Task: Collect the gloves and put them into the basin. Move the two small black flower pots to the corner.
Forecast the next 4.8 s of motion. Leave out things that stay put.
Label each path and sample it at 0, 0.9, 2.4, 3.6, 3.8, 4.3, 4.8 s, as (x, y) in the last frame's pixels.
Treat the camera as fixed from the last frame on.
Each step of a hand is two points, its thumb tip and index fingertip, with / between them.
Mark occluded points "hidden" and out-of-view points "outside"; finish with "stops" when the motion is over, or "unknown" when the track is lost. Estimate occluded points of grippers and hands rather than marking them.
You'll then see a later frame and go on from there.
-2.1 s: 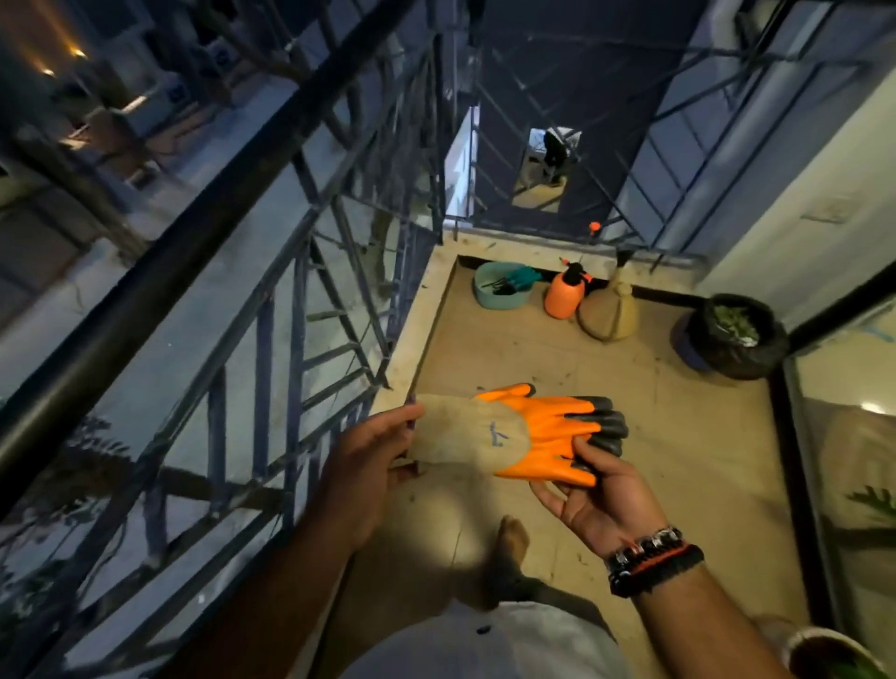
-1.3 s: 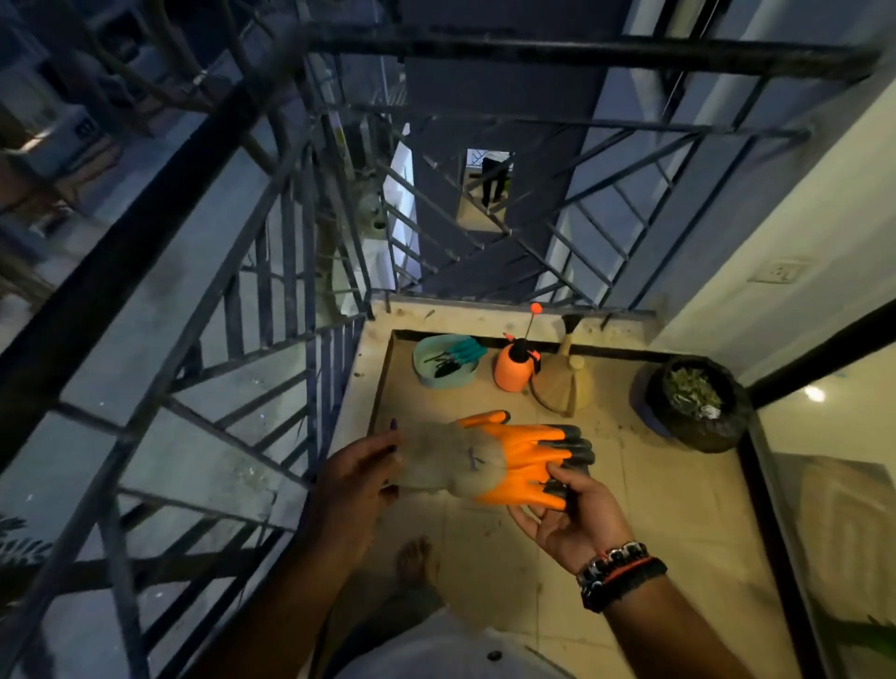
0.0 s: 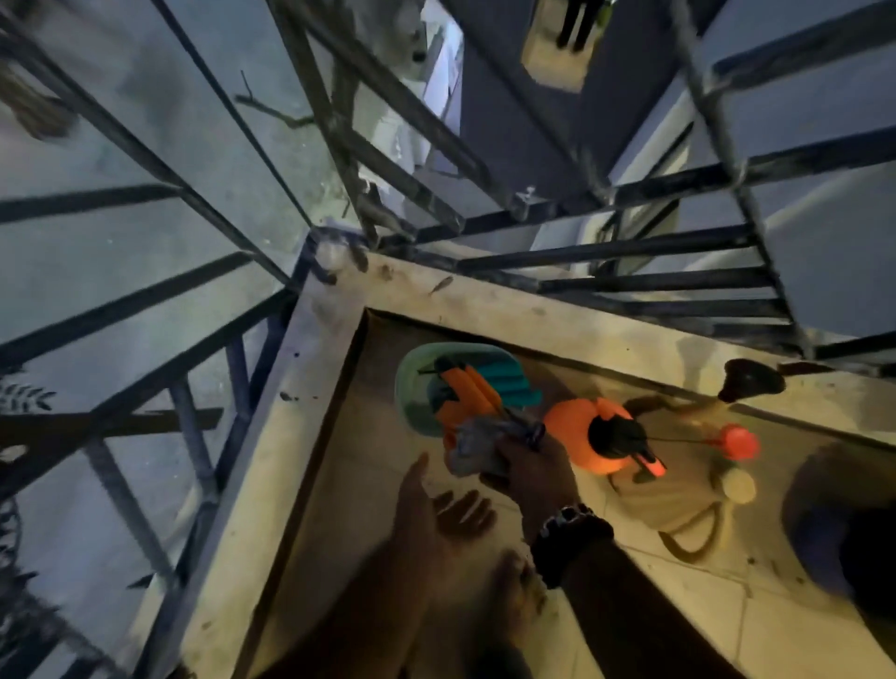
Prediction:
orange and grey gardening gloves: (472, 417) (469, 392) (469, 392) hidden hidden hidden hidden
left hand: (441, 457)/(467, 479) (426, 413)/(413, 399) unknown
right hand: (500, 441)/(492, 424) (516, 395)/(528, 377) unknown

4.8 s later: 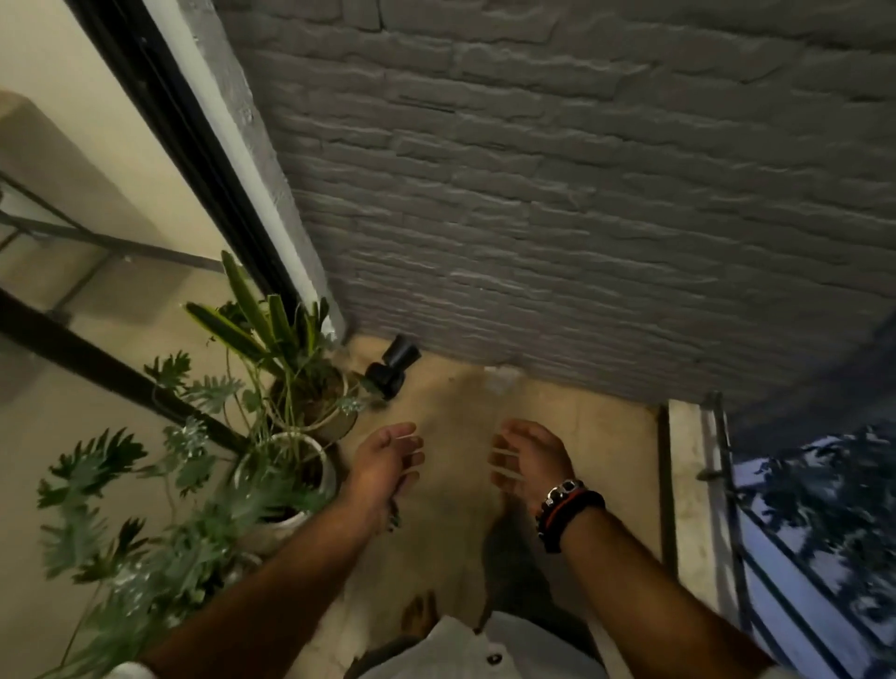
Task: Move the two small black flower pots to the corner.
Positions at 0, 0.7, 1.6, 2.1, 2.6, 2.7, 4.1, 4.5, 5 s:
small black flower pot: (384, 379) (384, 379) (400, 385) (410, 388) (433, 343) (446, 329) (753, 460) (884, 624) outside
small black flower pot: (402, 353) (402, 353) (402, 351) (435, 359) (495, 329) (506, 320) (820, 564) outside outside
left hand: (404, 441)/(414, 430) (419, 355)/(419, 352) unknown
right hand: (504, 435)/(499, 427) (455, 330)/(452, 329) (410, 361)/(416, 354) (429, 378)/(432, 375) (496, 355)/(496, 352) (507, 348)/(507, 344) (750, 567)/(769, 591) outside outside

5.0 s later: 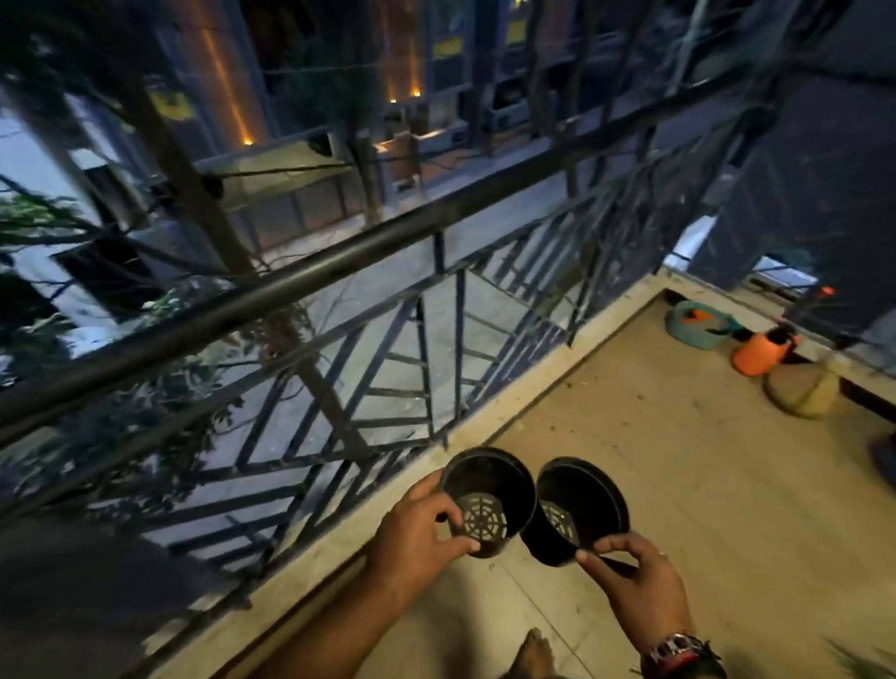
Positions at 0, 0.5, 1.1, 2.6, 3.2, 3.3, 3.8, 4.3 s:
small black flower pot: (486, 500) (622, 435) (658, 339) (756, 246) (738, 232) (733, 237) (654, 323) (630, 343)
small black flower pot: (575, 510) (703, 464) (726, 377) (810, 251) (770, 226) (759, 232) (693, 289) (659, 315)
left hand: (478, 545)/(459, 528) (616, 471)/(593, 449) (641, 358)/(632, 344) (742, 255)/(737, 247) (735, 237)/(723, 233) (734, 239)/(716, 238) (643, 340)/(638, 335) (617, 349)/(603, 348)
right hand: (574, 561)/(595, 561) (692, 503)/(713, 505) (710, 402)/(725, 403) (800, 265)/(812, 261) (765, 237)/(771, 235) (756, 240)/(761, 240) (694, 295)/(695, 298) (664, 328)/(663, 324)

